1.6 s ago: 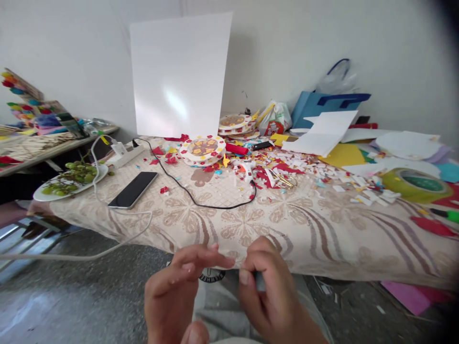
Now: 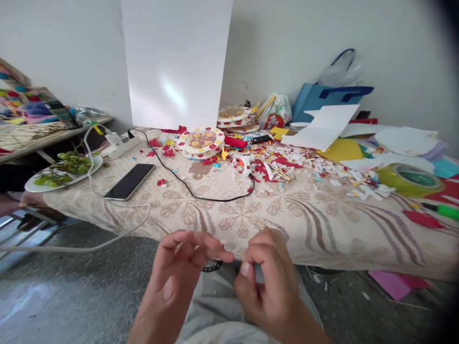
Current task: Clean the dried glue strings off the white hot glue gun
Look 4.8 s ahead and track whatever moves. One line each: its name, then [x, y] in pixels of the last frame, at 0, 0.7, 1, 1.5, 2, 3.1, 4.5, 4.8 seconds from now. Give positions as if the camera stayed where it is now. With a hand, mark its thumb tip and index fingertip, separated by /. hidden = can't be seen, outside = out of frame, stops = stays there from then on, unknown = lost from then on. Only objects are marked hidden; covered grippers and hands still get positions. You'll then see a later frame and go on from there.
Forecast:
left hand: [170, 273]/[190, 240] [171, 277]/[185, 239] [171, 285]/[188, 241] [200, 319]/[208, 256] [194, 289]/[202, 256] [189, 308]/[202, 249] [183, 255]/[217, 240] [170, 247]/[221, 238]
right hand: [248, 263]/[246, 270] [260, 270]/[260, 278] [283, 268]/[286, 285] [255, 265]/[247, 258] [252, 264]/[249, 272] [255, 271]/[256, 281] [273, 289]/[273, 304] [281, 300]/[284, 317]

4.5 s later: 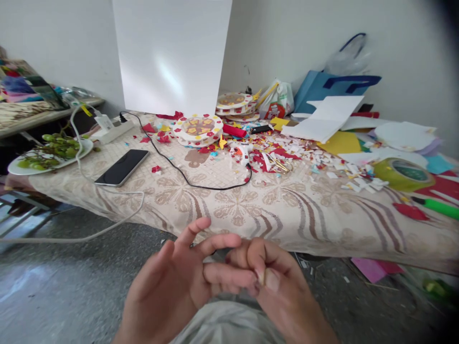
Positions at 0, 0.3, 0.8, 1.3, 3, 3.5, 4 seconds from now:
left hand: [175, 239]/[211, 224] [162, 231]/[214, 222] [164, 228]/[214, 220] [155, 253]/[213, 236] unknown
right hand: [266, 271]/[264, 286] [273, 282]/[274, 298] [277, 287]/[278, 299] [247, 248]/[248, 261] unknown

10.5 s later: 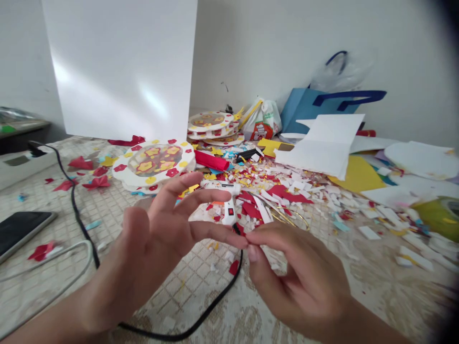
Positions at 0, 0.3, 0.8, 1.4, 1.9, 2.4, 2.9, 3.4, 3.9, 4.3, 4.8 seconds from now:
left hand: [128, 198]/[205, 175] [157, 180]/[216, 181] [168, 183]/[223, 191] [165, 182]/[220, 187] [146, 191]/[210, 177] [157, 226]/[207, 188] [148, 216]/[215, 188] [153, 195]/[215, 185] [152, 193]/[212, 183] [157, 179]/[211, 176] [153, 193]/[207, 180]
right hand: [256, 252]/[252, 247] [259, 261]/[248, 263] [257, 267]/[245, 265] [257, 260]/[246, 264] [256, 247]/[251, 253] [257, 242]/[255, 250] [261, 245]/[258, 253] [262, 245]/[261, 257] [263, 245]/[262, 254] [265, 242]/[272, 264] [255, 240]/[246, 225]

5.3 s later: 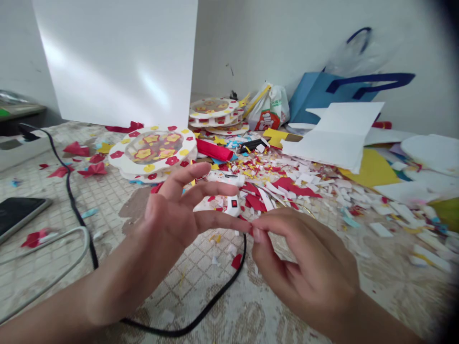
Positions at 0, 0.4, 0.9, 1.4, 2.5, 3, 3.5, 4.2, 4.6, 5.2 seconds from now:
left hand: [149, 186]/[210, 169] [157, 180]/[217, 167] [158, 180]/[214, 171] [219, 227]/[225, 192] [219, 223]/[219, 211] [230, 247]/[219, 219] [226, 237]/[224, 206] [228, 247]/[232, 195] [223, 251]/[243, 207] [228, 273]/[268, 223]
right hand: [261, 238]/[255, 237] [261, 234]/[258, 243] [263, 238]/[261, 252] [264, 229]/[263, 242] [249, 223]/[243, 222] [238, 256]/[232, 231] [249, 248]/[245, 231] [256, 218]/[252, 229] [257, 219]/[259, 237] [257, 222]/[263, 242]

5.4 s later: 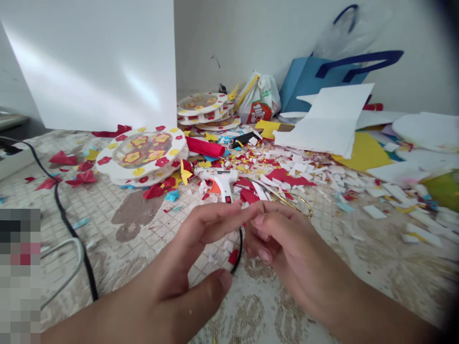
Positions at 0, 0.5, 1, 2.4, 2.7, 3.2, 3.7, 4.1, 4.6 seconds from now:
left hand: [227, 273]/[247, 209] [221, 262]/[229, 197] [222, 246]/[236, 220] [206, 232]/[223, 232] [195, 213]/[200, 226] [221, 235]/[206, 207] [222, 238]/[205, 200] [225, 242]/[208, 199] [227, 237]/[206, 194]
right hand: [251, 222]/[258, 239] [253, 224]/[262, 240] [232, 238]/[232, 250] [249, 223]/[213, 246] [241, 230]/[220, 223] [236, 247]/[222, 230] [235, 247]/[232, 252] [240, 244]/[245, 262] [230, 245]/[224, 244]

